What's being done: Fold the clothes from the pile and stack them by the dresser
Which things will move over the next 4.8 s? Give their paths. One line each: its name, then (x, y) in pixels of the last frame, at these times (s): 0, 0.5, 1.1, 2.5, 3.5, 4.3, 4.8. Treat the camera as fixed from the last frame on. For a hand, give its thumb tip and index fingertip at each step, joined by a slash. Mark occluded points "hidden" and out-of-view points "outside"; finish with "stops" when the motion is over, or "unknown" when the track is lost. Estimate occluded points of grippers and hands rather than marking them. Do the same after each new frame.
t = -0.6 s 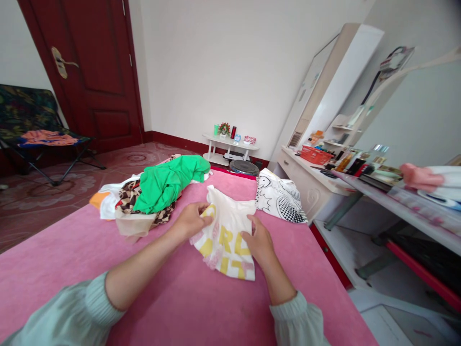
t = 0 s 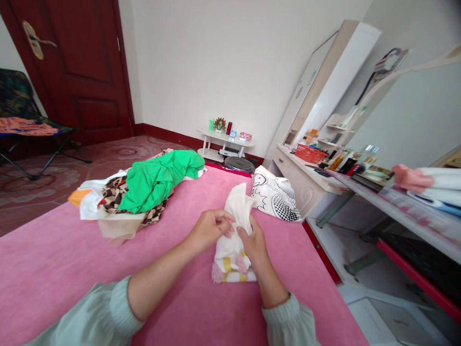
white T-shirt with yellow and pink lettering: (233, 240) (265, 157) (264, 187) (254, 181) stops
green T-shirt: (157, 179) (157, 179) (157, 179) (157, 179) (162, 170) (190, 213) (235, 214)
left hand: (228, 225)/(233, 225) (209, 218)/(214, 217) (208, 217)/(214, 216) (207, 217)/(214, 216) (147, 177)/(145, 177) (177, 157)/(190, 158) (154, 156)/(153, 158)
right hand: (239, 225)/(240, 212) (289, 170)/(289, 155) (294, 195)/(298, 191) (249, 209)/(257, 200) (232, 219)/(235, 212) unknown

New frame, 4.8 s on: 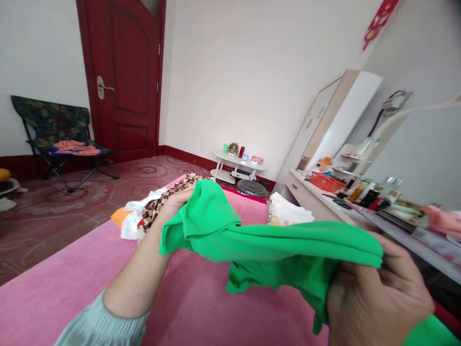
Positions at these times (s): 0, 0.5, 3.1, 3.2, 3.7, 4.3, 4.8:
green T-shirt: (270, 250) (240, 270) (237, 287) (239, 288) (252, 247) (254, 251) (241, 247)
left hand: (202, 192)/(200, 193) (245, 218)/(237, 219) (202, 251)/(204, 242) (207, 242)/(205, 242) (220, 221)/(217, 211) (243, 256)/(236, 259) (219, 211)/(223, 211)
right hand: (344, 241)/(362, 230) (259, 254)/(259, 216) (272, 251)/(268, 253) (270, 252)/(269, 256) (267, 244)/(269, 240) (267, 254)/(269, 256) (263, 239)/(261, 233)

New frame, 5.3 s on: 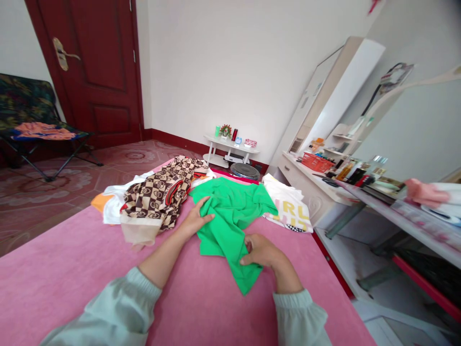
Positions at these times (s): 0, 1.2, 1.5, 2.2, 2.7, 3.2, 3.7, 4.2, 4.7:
green T-shirt: (230, 221) (228, 265) (231, 263) (227, 267) (236, 242) (239, 242) (233, 240) (220, 245) (220, 241)
left hand: (214, 214)/(209, 196) (172, 288)/(182, 250) (152, 318)/(177, 299) (185, 319)/(196, 301) (232, 239)/(233, 224) (233, 237)/(233, 223) (227, 228)/(230, 220) (204, 191)/(202, 191) (200, 167)/(197, 164)
right hand: (242, 266)/(244, 255) outside/(285, 328) (301, 331)/(294, 293) (302, 330)/(295, 326) (262, 222)/(261, 215) (288, 202)/(294, 199) (236, 218)/(241, 209) unknown

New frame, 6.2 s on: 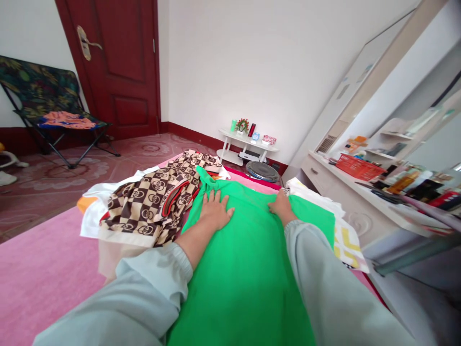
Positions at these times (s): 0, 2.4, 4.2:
green T-shirt: hidden outside (254, 263)
left hand: (235, 208)/(228, 196) outside outside

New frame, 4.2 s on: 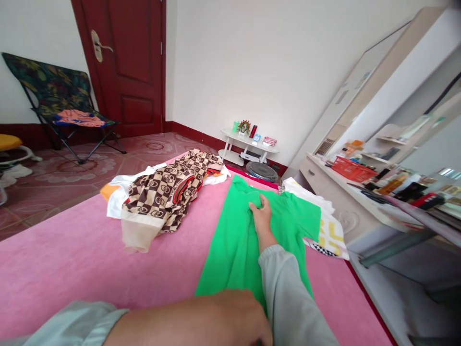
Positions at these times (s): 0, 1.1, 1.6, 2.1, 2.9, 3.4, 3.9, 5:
green T-shirt: (249, 245) (245, 255) (250, 240) (250, 239) (256, 241) (258, 241) (260, 242) (261, 313)
left hand: (265, 335)/(256, 337) (238, 249)/(240, 231) (240, 250)/(239, 231) (240, 249)/(239, 230) (240, 249)/(239, 230) (240, 249)/(240, 231) (240, 249)/(240, 230) (245, 269)/(249, 268)
right hand: (250, 202)/(259, 194) (235, 206)/(234, 209) (240, 179)/(246, 170) (241, 172)/(244, 167) (252, 178)/(259, 172) (260, 192)/(260, 194) (261, 193)/(264, 187) outside

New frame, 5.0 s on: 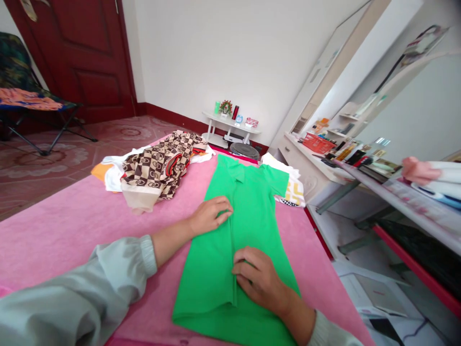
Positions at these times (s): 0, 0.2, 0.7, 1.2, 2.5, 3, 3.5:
left hand: (230, 214)/(233, 214) (221, 250)/(225, 248) (199, 300)/(192, 293) (199, 301)/(202, 289) (234, 230)/(234, 226) (236, 180)/(235, 179) (236, 183)/(243, 181)
right hand: (238, 272)/(234, 275) (240, 272)/(239, 275) (244, 280)/(241, 284) (238, 294)/(237, 289) (230, 305)/(229, 302) unknown

